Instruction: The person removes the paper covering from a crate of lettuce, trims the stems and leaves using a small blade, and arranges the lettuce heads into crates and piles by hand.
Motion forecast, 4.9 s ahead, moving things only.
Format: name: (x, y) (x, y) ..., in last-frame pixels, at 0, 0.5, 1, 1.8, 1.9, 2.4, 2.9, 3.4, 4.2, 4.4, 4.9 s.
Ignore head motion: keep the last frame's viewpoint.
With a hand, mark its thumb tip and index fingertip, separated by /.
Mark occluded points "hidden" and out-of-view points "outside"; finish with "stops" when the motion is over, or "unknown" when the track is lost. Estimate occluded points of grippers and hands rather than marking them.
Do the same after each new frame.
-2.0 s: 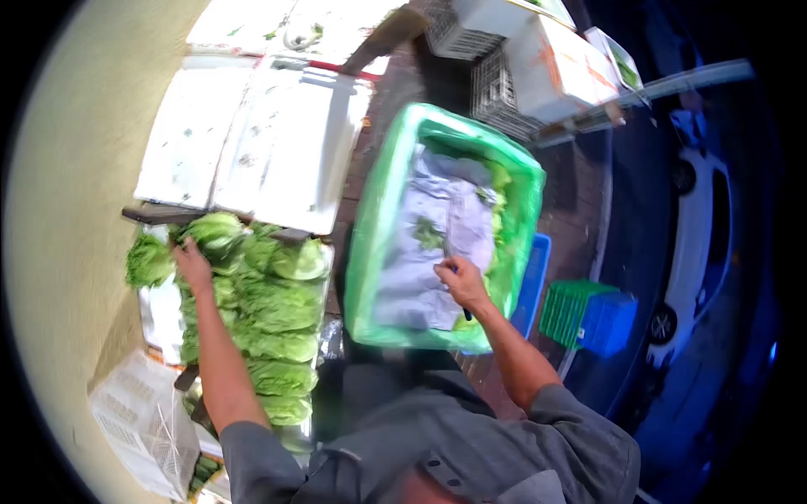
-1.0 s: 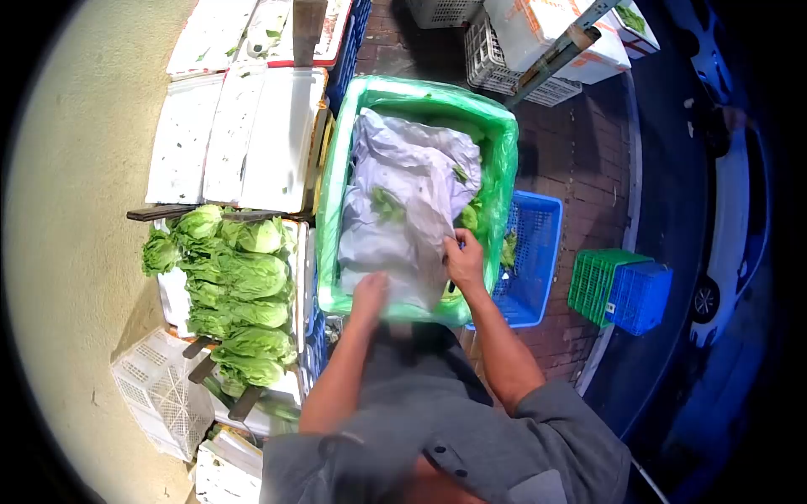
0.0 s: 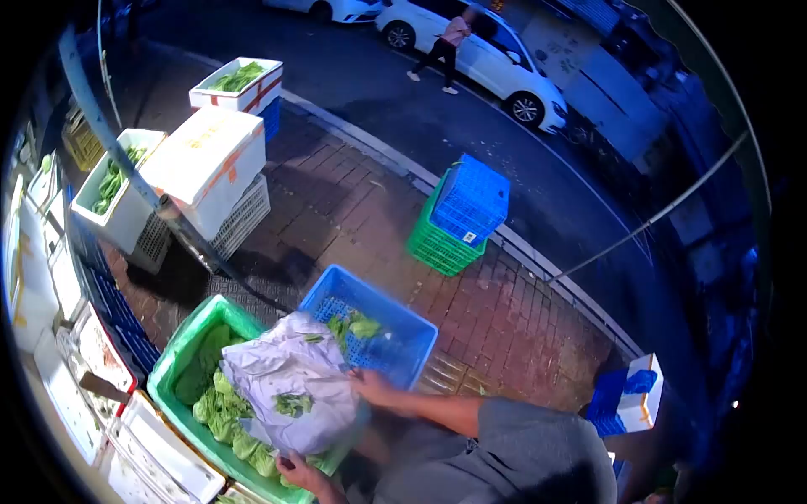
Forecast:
pale paper sheet: (293, 382) (404, 331) (429, 336) (306, 387) (288, 390) (258, 447) (210, 443) (205, 498) stops
small blue-handled knife: (411, 388) (462, 362) (454, 342) (362, 441) (357, 449) (313, 468) (226, 452) (172, 503) outside hidden hidden
left hand: (289, 454)/(278, 453) (370, 380)/(348, 372) (358, 415)/(352, 411) (307, 419)/(313, 412) (294, 428)/(295, 419) (261, 475)/(260, 469) outside outside outside outside outside
right hand: (350, 381)/(349, 375) (445, 330)/(449, 330) (437, 315)/(441, 307) (327, 427)/(321, 423) (320, 435)/(311, 429) (274, 461)/(266, 452) (228, 458)/(226, 449) outside/(161, 503) outside unknown

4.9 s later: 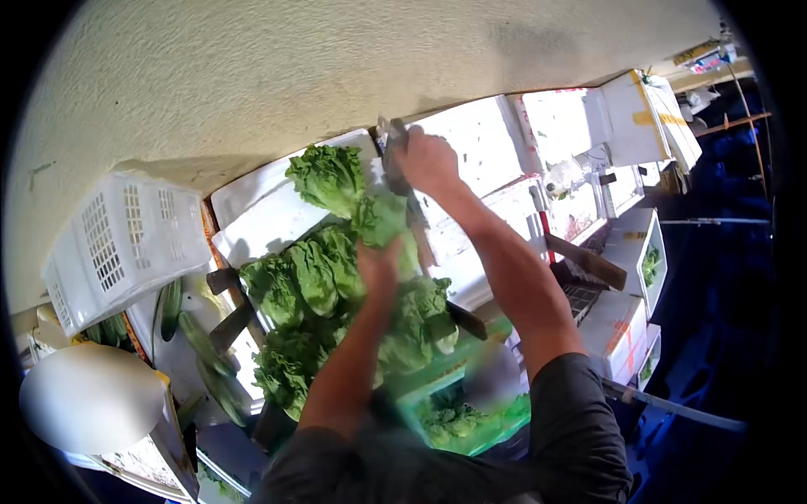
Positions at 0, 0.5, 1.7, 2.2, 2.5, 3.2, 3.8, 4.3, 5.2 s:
small blue-handled knife: (393, 136) (400, 148) (468, 271) hidden hidden hidden hidden hidden (460, 278)
dark divider board: (396, 160) (398, 175) (411, 211) (399, 205) (401, 203) (405, 202) stops
green lettuce head: (382, 222) (381, 226) (401, 247) stops
left hand: (398, 235)/(368, 235) (397, 237)/(363, 235) (381, 178)/(370, 175) (413, 161)/(393, 167) (405, 147)/(385, 151) (402, 153)/(380, 140) (403, 155)/(388, 148) (414, 166)/(414, 166) (406, 186)/(397, 173)
right hand: (401, 145)/(415, 144) (405, 161)/(420, 158) (452, 225)/(454, 214) (429, 228)/(438, 209) (432, 226)/(439, 209) (426, 223)/(435, 206) (425, 219)/(437, 203) (453, 216)/(459, 206) (474, 244)/(467, 251)

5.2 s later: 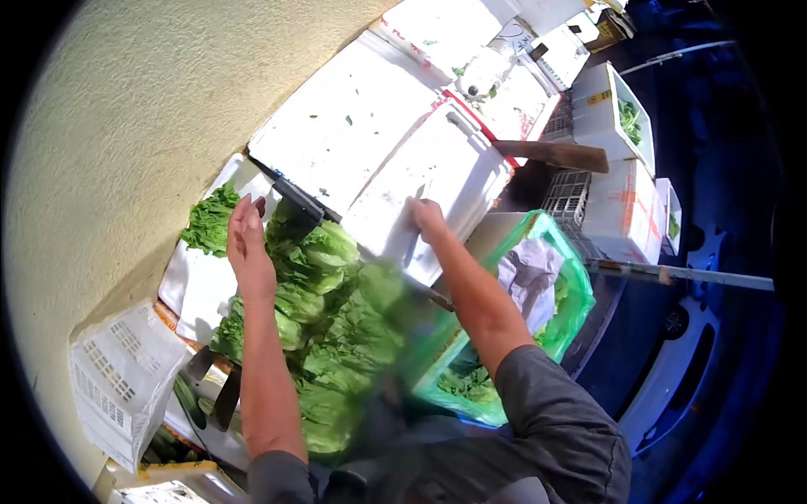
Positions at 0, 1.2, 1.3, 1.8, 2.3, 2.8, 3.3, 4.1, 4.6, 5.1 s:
pale paper sheet: (530, 280) (530, 280) (530, 280) (501, 295) (471, 177) (452, 171) stops
small blue-handled knife: (412, 242) (518, 424) (521, 420) (539, 333) (539, 312) (538, 296) (540, 300) (558, 370) (567, 421) (568, 438)
green lettuce head: hidden hidden hidden hidden (523, 352) (523, 352) (523, 352) (520, 354) (531, 375) (532, 389)
left hand: (251, 213)/(250, 197) (495, 389)/(485, 380) (498, 377)/(489, 370) (506, 360)/(490, 346) (552, 254)/(526, 239) (489, 371)/(480, 360) (481, 379)/(473, 370) (541, 363)/(541, 350) (558, 380)/(554, 382) (564, 396)/(561, 397)
right hand: (408, 200)/(407, 209) (524, 399)/(519, 397) (528, 394)/(524, 389) (535, 344)/(536, 336) (529, 364)/(530, 355) (534, 299)/(537, 295) (537, 303)/(543, 297) (553, 371)/(564, 361) (562, 414)/(573, 410) (562, 440)/(577, 429)

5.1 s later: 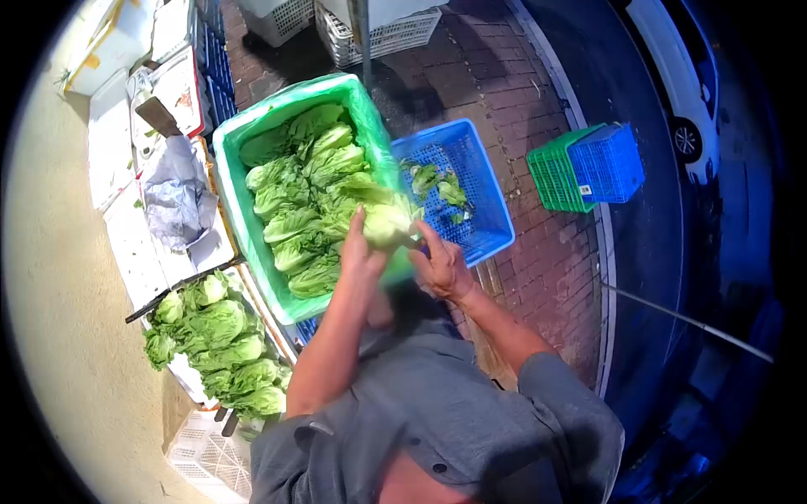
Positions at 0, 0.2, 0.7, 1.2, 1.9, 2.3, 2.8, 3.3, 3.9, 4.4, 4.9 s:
small blue-handled knife: (420, 244) (436, 245) hidden hidden hidden hidden (495, 278) (487, 244) (450, 261) (412, 278) (355, 252)
green lettuce head: (382, 217) (393, 217) (409, 216) (416, 214) (412, 202) (437, 205) (383, 229) (232, 337) (182, 333) stops
left hand: (357, 208)/(377, 204) (376, 209)/(395, 208) (396, 208)/(414, 208) (403, 206)/(420, 207) (427, 205)/(425, 204) (429, 208)/(432, 212) (382, 227)/(383, 218) (229, 348)/(232, 342) (183, 337)/(195, 344) (180, 340)/(189, 360) (203, 328)/(210, 324)
right hand: (414, 255)/(419, 222) (424, 254)/(435, 221) (453, 250)/(456, 220) (462, 252)/(463, 221) (474, 236)/(481, 228) (470, 230)/(473, 227) (510, 229)/(491, 240) (472, 214)/(473, 224) (414, 236)/(417, 235) (384, 246)/(390, 238) (340, 256)/(346, 250)

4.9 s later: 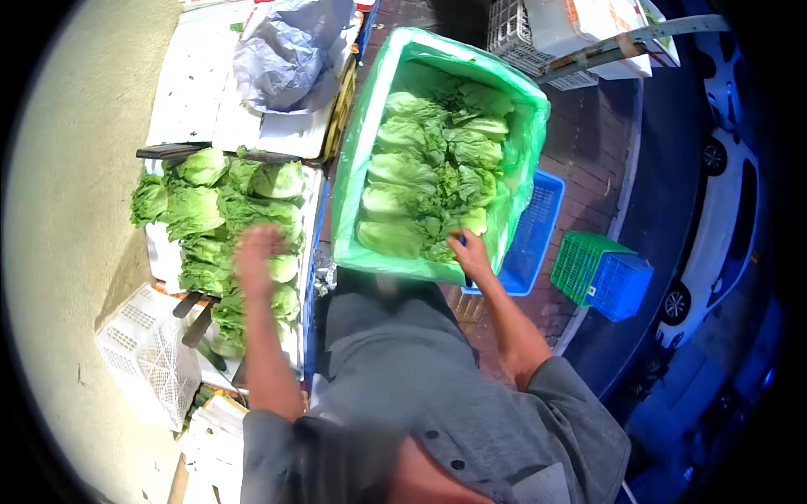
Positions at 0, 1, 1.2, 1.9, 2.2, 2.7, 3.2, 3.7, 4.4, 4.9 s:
small blue-handled knife: (463, 246) (383, 203) (392, 205) (424, 216) (435, 219) (445, 220) (503, 276) (510, 306) (528, 304) (543, 302)
green lettuce head: (397, 202) (383, 215) (385, 222) (402, 229) (415, 232) (428, 224) (443, 261) (480, 248) (501, 257) (502, 251)
left hand: (262, 229)/(271, 227) (379, 236)/(371, 238) (385, 241)/(374, 237) (422, 257)/(400, 241) (428, 267)/(405, 235) (438, 258)/(411, 235) (441, 291)/(413, 266) (481, 290)/(452, 260) (492, 248)/(504, 241) (502, 257)/(500, 240)
right hand: (449, 241)/(452, 236) (378, 214)/(372, 201) (385, 219)/(386, 206) (426, 220)/(424, 198) (438, 227)/(433, 207) (448, 230)/(447, 215) (504, 244)/(510, 231) (517, 268)/(516, 254) (538, 258)/(514, 248) (535, 294)/(535, 290)

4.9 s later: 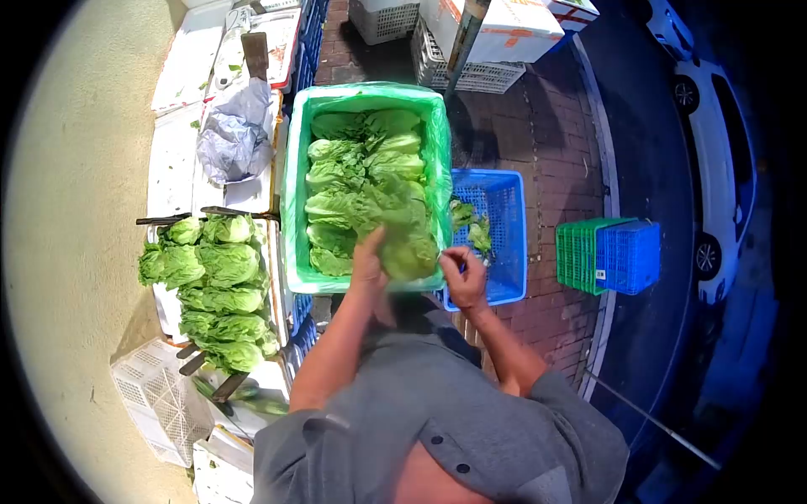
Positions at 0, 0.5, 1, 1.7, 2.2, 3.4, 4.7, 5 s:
small blue-handled knife: (459, 267) (453, 281) hidden hidden hidden (464, 307) (497, 306) (484, 281)
green lettuce head: (402, 232) (414, 233) (423, 231) (435, 238) (437, 242) (461, 220) (286, 243) (195, 304)
left hand: (385, 230)/(387, 219) (388, 223)/(393, 218) (405, 218)/(426, 220) (419, 227)/(442, 229) (423, 230)/(442, 232) (423, 215)/(455, 206) (254, 260)/(277, 237) (178, 324)/(185, 307)
right hand: (443, 260)/(445, 257) (450, 259)/(452, 259) (480, 269)/(489, 253) (457, 271)/(472, 246) (466, 273)/(471, 252) (492, 248)/(470, 251) (503, 264)/(501, 268) (476, 256)/(479, 260)

